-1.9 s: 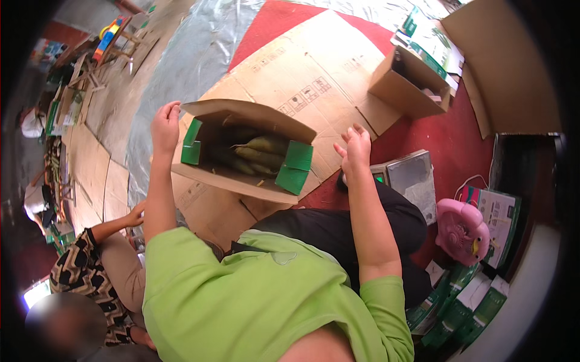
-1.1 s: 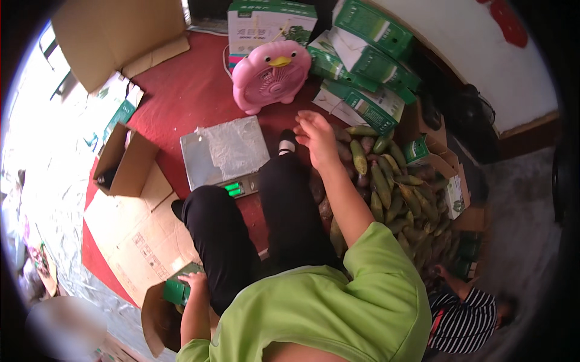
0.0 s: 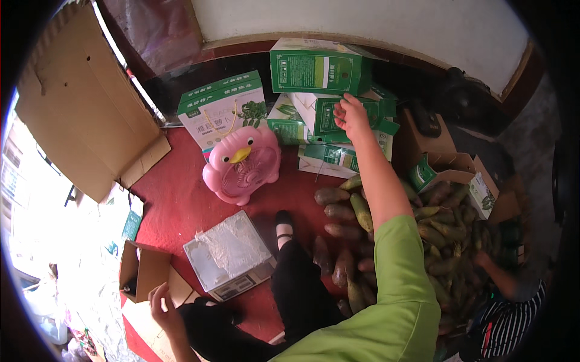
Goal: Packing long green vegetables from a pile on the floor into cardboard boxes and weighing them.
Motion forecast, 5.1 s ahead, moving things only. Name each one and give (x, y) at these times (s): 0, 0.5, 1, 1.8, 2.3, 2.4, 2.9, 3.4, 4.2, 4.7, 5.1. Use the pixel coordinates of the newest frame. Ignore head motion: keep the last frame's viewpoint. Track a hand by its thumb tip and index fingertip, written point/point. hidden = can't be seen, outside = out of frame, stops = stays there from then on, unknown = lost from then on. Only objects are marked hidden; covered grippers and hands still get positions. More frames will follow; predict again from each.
green and white cardboard box: (319, 68) (321, 66) (323, 61) (152, 248) (177, 265) (185, 262) (191, 259) (211, 252) (210, 249) (210, 249) (204, 248)
left hand: (166, 293)/(165, 286) (214, 259)/(215, 251) (207, 264)/(207, 258) (135, 280)/(141, 275) (177, 286)/(168, 270) (186, 285)/(187, 279) (200, 287)/(202, 280) (199, 289)/(203, 277) (197, 285)/(200, 277) (195, 286)/(200, 277) (200, 294)/(204, 281)
right hand: (341, 101)/(344, 95) (334, 70)/(337, 72) (357, 56)/(358, 62) (195, 253)/(200, 252) (261, 242)/(256, 238) (265, 228)/(261, 223) (235, 228)/(239, 206) (236, 222)/(238, 196) (345, 303)/(345, 298) (364, 253)/(367, 248) (358, 253)/(362, 247)

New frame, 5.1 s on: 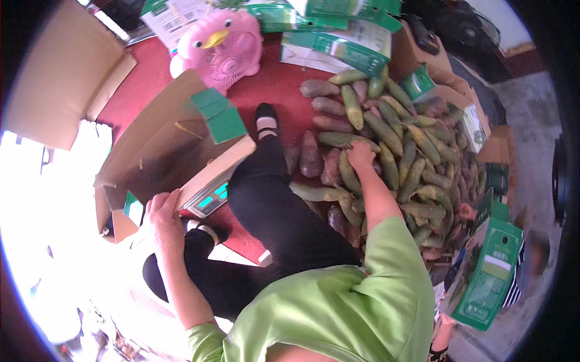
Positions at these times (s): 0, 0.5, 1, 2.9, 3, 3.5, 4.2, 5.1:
green and white cardboard box: (172, 149) (169, 158) (165, 163) (183, 151) (181, 152) (174, 158) (168, 173) (181, 157)
long green radish: (367, 173) (368, 176) (301, 95) hidden hidden hidden hidden hidden
long green radish: (361, 205) (361, 205) (361, 205) (367, 199) (367, 198) (369, 195) (127, 152) hidden
left hand: (173, 211)/(176, 192) (176, 204)/(179, 188) (177, 204)/(179, 191) (165, 201)/(169, 188) (165, 204)/(169, 190) (174, 210)/(177, 192) (174, 208)/(177, 190) (166, 202)/(170, 188)
right hand: (349, 152)/(353, 147) (370, 163)/(371, 159) (383, 78)/(373, 65) (373, 195)/(375, 199) (373, 191)/(376, 195) (371, 186)/(378, 188) (164, 165)/(138, 131) (351, 187)/(356, 184)

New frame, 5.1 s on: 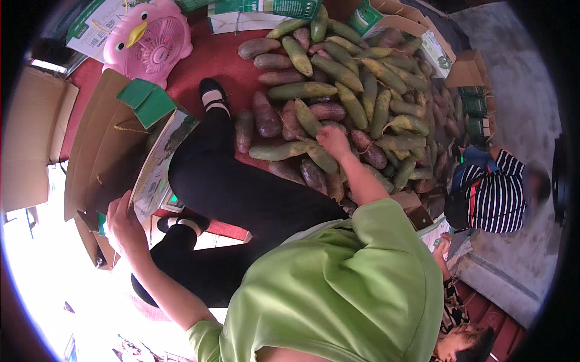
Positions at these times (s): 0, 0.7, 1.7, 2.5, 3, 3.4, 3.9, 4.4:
green and white cardboard box: (129, 158) (119, 157) (114, 164) (123, 165) (120, 160) (119, 159) (112, 170) (109, 179)
long green radish: (279, 150) (277, 150) (237, 80) (104, 185) (132, 167) hidden hidden hidden
long green radish: (322, 158) (322, 158) (322, 158) (322, 158) (322, 158) (322, 158) (321, 153) (299, 139)
left hand: (128, 208)/(128, 192) (130, 210)/(130, 195) (139, 205)/(136, 189) (133, 207)/(134, 194) (131, 204)/(130, 190) (134, 207)/(133, 191) (140, 206)/(138, 192) (145, 195)/(142, 194)
right hand: (317, 136)/(321, 132) (309, 138)/(310, 136) (281, 52)/(272, 43) (88, 162)/(87, 155) (295, 87)/(295, 80) (301, 132)/(304, 124) (303, 133)/(306, 130) (322, 116)/(321, 111)

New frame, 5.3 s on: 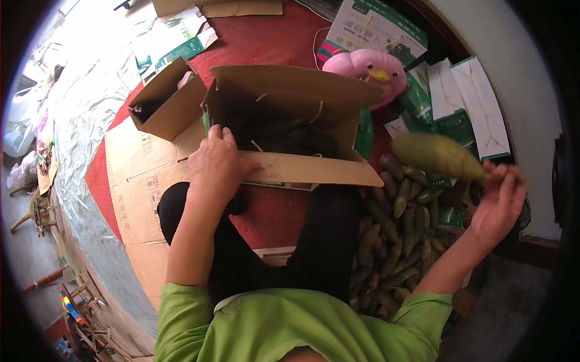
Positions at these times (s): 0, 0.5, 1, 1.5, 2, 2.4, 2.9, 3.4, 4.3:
green and white cardboard box: (290, 125) (282, 121) (291, 125) (293, 126) (293, 125) (289, 124) (291, 123) (289, 122) (278, 115)
long green radish: (437, 156) (270, 129) (270, 134) (269, 138) (269, 138) (269, 138) (269, 138) hidden hidden
long green radish: (373, 240) (373, 240) (373, 240) (373, 240) (371, 233) (385, 228) (445, 159) hidden hidden
left hand: (254, 164)/(226, 133) (250, 165)/(217, 120) (242, 152)/(213, 111) (231, 145)/(206, 105) (235, 155)/(207, 111) (239, 155)/(210, 112) (243, 157)/(211, 112) (241, 152)/(215, 108) (216, 124)/(198, 96)
right hand: (508, 176)/(505, 167) (307, 103)/(303, 100) (415, 202)/(415, 196) (375, 238)/(378, 237) (361, 238)/(377, 233) (373, 230)/(386, 226) (453, 173)/(470, 151) (326, 138)/(331, 108) (334, 276)/(334, 274)

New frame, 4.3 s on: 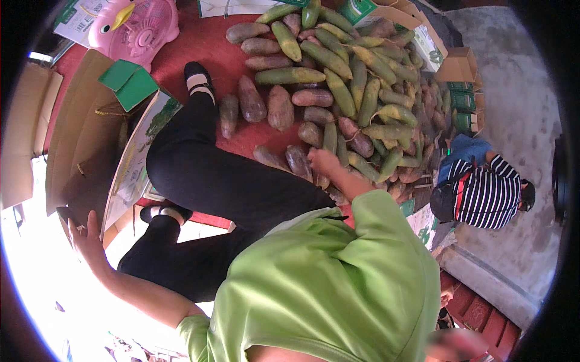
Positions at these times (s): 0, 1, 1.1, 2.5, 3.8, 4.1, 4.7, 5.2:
green and white cardboard box: (109, 145) (106, 149) (106, 149) (109, 138) (103, 149) (99, 151) (98, 150) (100, 154)
long green radish: (397, 114) (397, 114) (397, 114) (397, 114) (391, 101) (365, 78) (105, 76) (112, 150)
left hand: (91, 214)/(72, 217) (106, 217)/(75, 219) (107, 218)/(74, 220) (96, 216)/(72, 215) (105, 220)/(73, 219) (109, 215)/(70, 218) (110, 213)/(72, 215) (103, 210)/(69, 208)
right hand: (312, 162)/(311, 160) (324, 156)/(318, 150) (322, 150)/(313, 137) (295, 107)/(296, 101) (388, 101)/(392, 101) (382, 73)/(387, 73) (66, 75)/(67, 63) (179, 63)/(176, 57)

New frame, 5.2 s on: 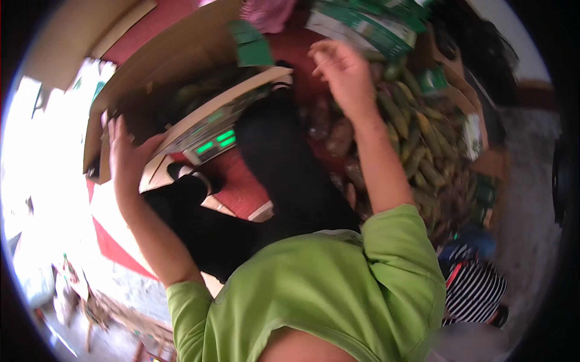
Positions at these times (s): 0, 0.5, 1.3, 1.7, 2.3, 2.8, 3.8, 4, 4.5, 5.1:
long green radish: (420, 196) (420, 196) (420, 196) (409, 196) (356, 174) (366, 143) (226, 76) (243, 64) stops
left hand: (158, 135)/(122, 112) (149, 131)/(122, 115) (138, 132)/(114, 119) (138, 132)/(115, 119) (156, 132)/(125, 114) (164, 135)/(122, 113) stops
right hand: (316, 58)/(314, 52) (345, 167)/(345, 166) (383, 187)/(382, 187) (366, 179)/(365, 179) (362, 159)/(360, 157) (394, 137)/(390, 137) (187, 52)/(189, 52) (281, 27)/(269, 27) (326, 74)/(325, 69) (247, 42)/(247, 40)

